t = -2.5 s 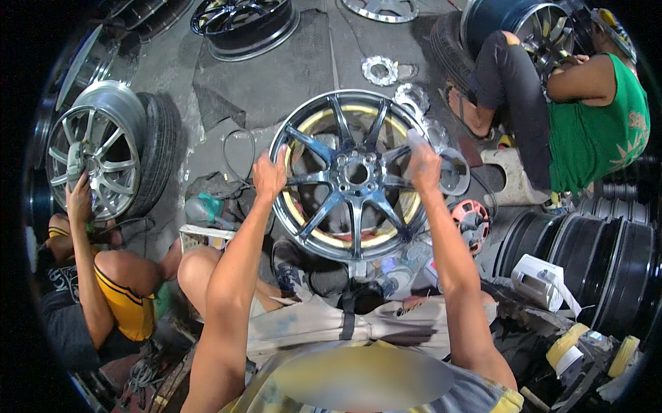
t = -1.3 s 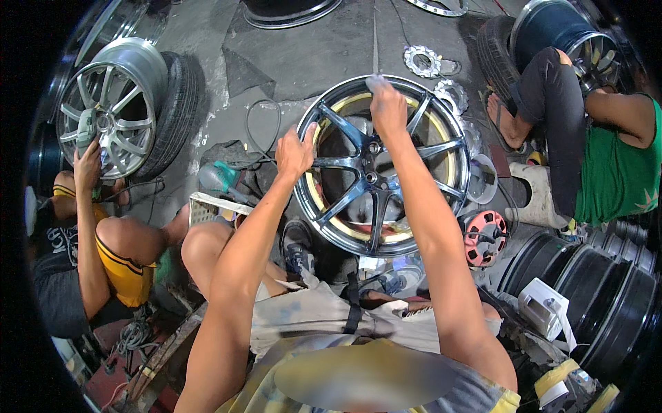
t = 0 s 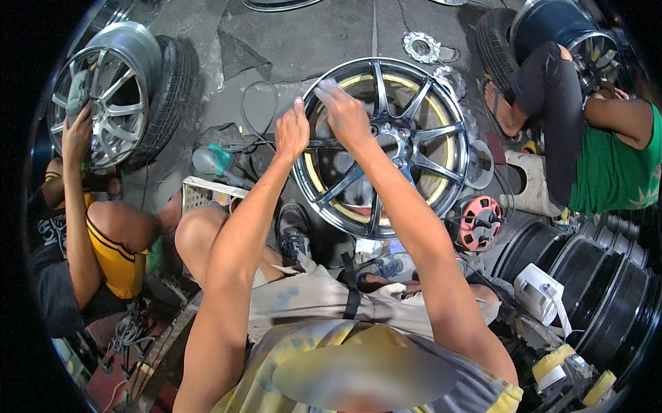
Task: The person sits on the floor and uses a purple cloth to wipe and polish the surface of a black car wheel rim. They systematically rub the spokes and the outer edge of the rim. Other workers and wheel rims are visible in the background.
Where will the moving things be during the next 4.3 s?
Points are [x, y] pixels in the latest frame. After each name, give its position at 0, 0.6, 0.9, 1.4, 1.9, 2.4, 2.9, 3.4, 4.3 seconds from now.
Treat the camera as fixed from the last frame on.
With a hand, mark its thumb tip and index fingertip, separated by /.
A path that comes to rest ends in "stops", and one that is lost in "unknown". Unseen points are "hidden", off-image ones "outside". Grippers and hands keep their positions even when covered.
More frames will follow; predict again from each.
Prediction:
purple cloth: [328, 88] [444, 205] [408, 217] [409, 187] [360, 229] [382, 238] [362, 219] [383, 218] [362, 205]
left hand: [296, 98]/[298, 117] [304, 103]/[293, 109] [298, 111]/[290, 120] [368, 279]/[357, 268] [340, 300]/[351, 296] [339, 301]/[351, 297] [341, 301]/[345, 294] [347, 292]/[348, 282] [360, 334]/[361, 326]
right hand: [335, 110]/[321, 93] [450, 200]/[448, 198] [416, 209]/[411, 214] [414, 192]/[412, 185] [372, 241]/[362, 232] [380, 248]/[374, 240] [369, 229]/[365, 221] [382, 227]/[375, 218] [362, 205]/[360, 197]

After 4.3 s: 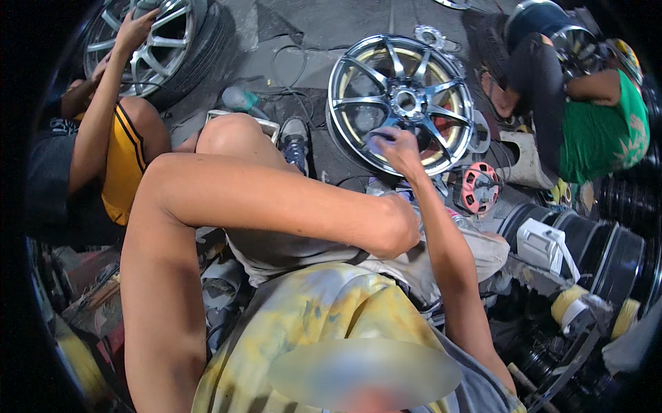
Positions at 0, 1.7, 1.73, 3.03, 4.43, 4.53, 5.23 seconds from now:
purple cloth: [379, 140] [352, 130] [354, 138] [451, 144] [387, 86] [408, 79] [378, 98]
left hand: [381, 242]/[381, 237] [355, 231]/[352, 222] [354, 229]/[351, 220] [328, 135]/[327, 133] [360, 207]/[359, 201] [354, 208]/[361, 196] [361, 197]/[361, 190]
right hand: [379, 140]/[377, 135] [348, 131]/[345, 125] [349, 134]/[346, 128] [448, 144]/[449, 138] [391, 91]/[386, 84] [409, 87]/[403, 76] [385, 102]/[378, 92]

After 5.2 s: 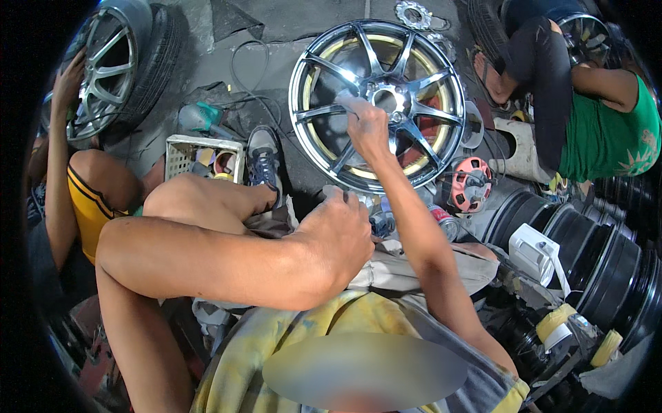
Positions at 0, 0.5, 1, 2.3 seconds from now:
purple cloth: [349, 101] [391, 127] [381, 110] [403, 84]
left hand: [331, 256]/[331, 243] [330, 259]/[326, 249] [331, 263]/[327, 251] [324, 279]/[322, 265]
right hand: [358, 105]/[348, 95] [393, 136]/[386, 127] [389, 122]/[383, 118] [408, 101]/[400, 88]

